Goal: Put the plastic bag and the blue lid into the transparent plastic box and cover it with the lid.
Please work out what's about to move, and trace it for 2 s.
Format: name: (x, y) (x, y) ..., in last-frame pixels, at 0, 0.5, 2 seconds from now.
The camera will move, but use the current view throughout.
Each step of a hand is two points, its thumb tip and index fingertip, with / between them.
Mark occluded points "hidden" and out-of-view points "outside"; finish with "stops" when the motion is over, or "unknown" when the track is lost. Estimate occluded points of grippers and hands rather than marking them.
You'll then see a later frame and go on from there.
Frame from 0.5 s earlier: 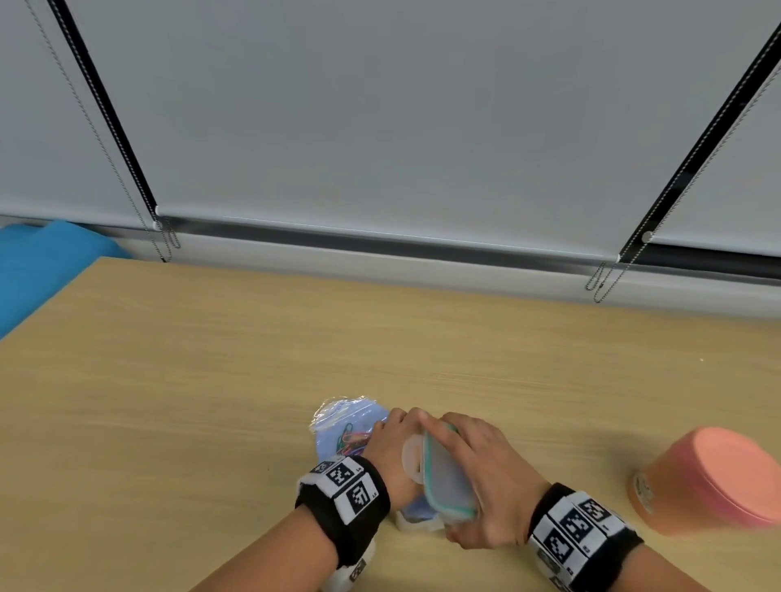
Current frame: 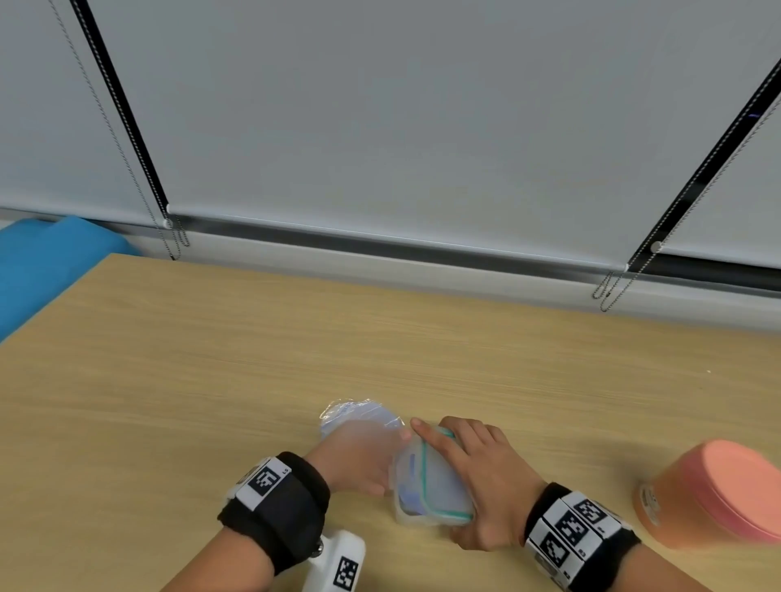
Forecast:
clear lid with teal rim: (444, 478) (429, 472) (464, 456)
transparent plastic box: (426, 497) (426, 492) (463, 474)
left hand: (411, 431)/(403, 452) (412, 456)/(397, 446) (426, 444)/(414, 476)
right hand: (450, 537)/(417, 416) (428, 551)/(416, 409) (500, 444)/(490, 468)

